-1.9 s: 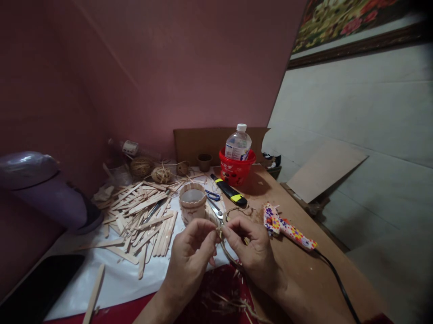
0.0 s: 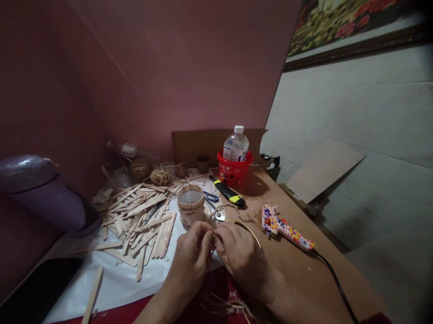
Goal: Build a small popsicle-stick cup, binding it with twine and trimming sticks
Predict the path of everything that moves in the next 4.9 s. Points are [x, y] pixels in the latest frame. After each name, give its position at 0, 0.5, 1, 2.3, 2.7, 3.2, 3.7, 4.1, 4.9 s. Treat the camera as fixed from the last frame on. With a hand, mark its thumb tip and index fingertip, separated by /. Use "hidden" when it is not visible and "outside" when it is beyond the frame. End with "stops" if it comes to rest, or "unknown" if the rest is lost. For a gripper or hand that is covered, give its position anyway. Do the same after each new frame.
right hand: [219, 238]/[215, 241] [220, 234]/[216, 239] [219, 237]/[214, 240] [220, 237]/[216, 239] [219, 233]/[216, 237] [220, 237]/[216, 241] [218, 232]/[214, 232] [219, 228]/[216, 234] [219, 228]/[217, 235]

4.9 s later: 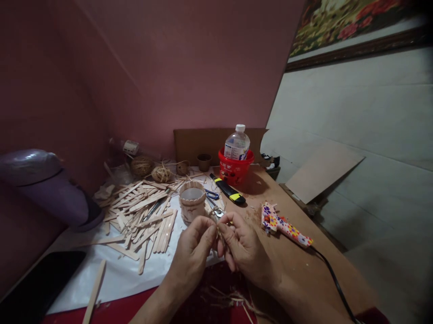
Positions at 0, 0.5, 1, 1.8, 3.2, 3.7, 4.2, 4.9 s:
left hand: [218, 224]/[218, 235] [215, 224]/[217, 238] [214, 224]/[215, 238] [222, 228]/[221, 234] [221, 229]/[219, 240] [218, 227]/[220, 230] [217, 233]/[222, 235] [216, 224]/[222, 231]
right hand: [220, 223]/[218, 230] [218, 225]/[217, 229] [219, 221]/[219, 231] [221, 221]/[219, 229] [225, 229]/[222, 232] [224, 227]/[221, 229] [222, 232]/[217, 232] [225, 223]/[223, 231]

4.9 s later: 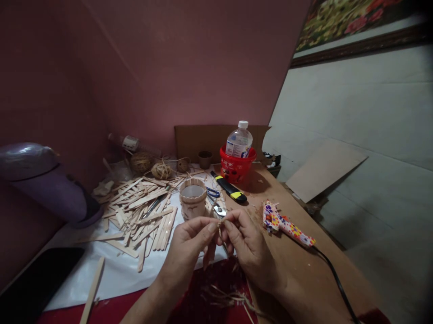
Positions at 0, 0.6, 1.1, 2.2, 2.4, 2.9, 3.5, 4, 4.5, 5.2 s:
left hand: [217, 223]/[223, 230] [221, 227]/[216, 231] [222, 230]/[222, 230] [218, 231]/[219, 237] [217, 233]/[218, 238] [223, 233]/[217, 233] [221, 225]/[218, 231] [223, 231]/[216, 233] [221, 229]/[216, 233] [217, 223]/[219, 227]

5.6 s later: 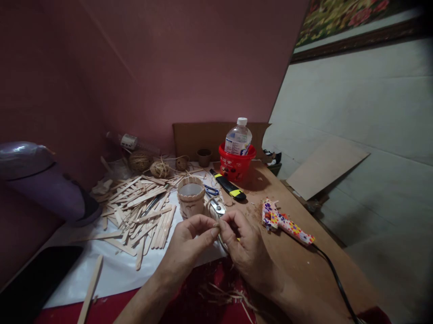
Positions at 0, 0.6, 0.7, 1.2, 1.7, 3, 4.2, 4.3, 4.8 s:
short piece of jute twine: [219, 227] [216, 225] [214, 224] [217, 224] [216, 223] [218, 224] [238, 219] [238, 220] [233, 212]
left hand: [221, 229]/[219, 233] [215, 221]/[218, 234] [214, 221]/[217, 233] [217, 225]/[218, 227] [215, 225]/[218, 226] [214, 224]/[221, 227] [228, 234]/[223, 246] [228, 236]/[223, 246] [222, 230]/[219, 240]
right hand: [224, 224]/[220, 229] [221, 224]/[219, 228] [220, 225]/[218, 228] [224, 224]/[221, 230] [221, 224]/[218, 228] [227, 217]/[227, 226] [266, 189]/[264, 198] [266, 189]/[263, 197] [275, 185]/[269, 188]

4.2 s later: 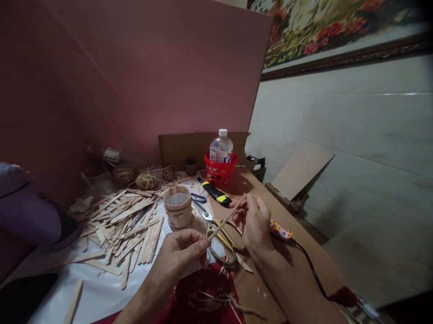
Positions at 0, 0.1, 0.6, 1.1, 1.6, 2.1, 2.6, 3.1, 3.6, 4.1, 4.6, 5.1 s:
short piece of jute twine: [223, 223] [222, 224] [218, 217] [216, 214] [207, 219] [197, 231] [197, 231] [201, 232] [200, 232] [198, 229] [200, 230] [201, 231]
left hand: [213, 238]/[209, 250] [213, 239]/[209, 250] [208, 235]/[205, 245] [206, 231]/[203, 246] [203, 234]/[207, 231] [201, 228]/[203, 233] [200, 227]/[199, 237] [200, 228]/[198, 244] [199, 224]/[200, 233] [196, 225]/[198, 231] [200, 228]/[199, 233] [201, 229]/[200, 235]
right hand: [246, 193]/[245, 201] [246, 193]/[244, 201] [254, 188]/[249, 192] [262, 188]/[258, 192] [244, 196]/[240, 196] [210, 228]/[199, 220] [203, 233]/[196, 230] [205, 231]/[207, 241] [204, 228]/[207, 242] [202, 224]/[202, 242] [201, 228]/[206, 234] [201, 232]/[206, 235]

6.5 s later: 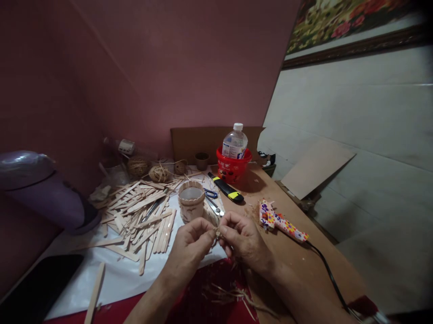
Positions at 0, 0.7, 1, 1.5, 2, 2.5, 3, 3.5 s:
left hand: [218, 229]/[215, 240] [214, 221]/[213, 229] [217, 225]/[216, 228] [217, 226]/[217, 227] [216, 226]/[218, 229] [214, 224]/[215, 232] [213, 224]/[213, 234] [213, 220]/[213, 231]

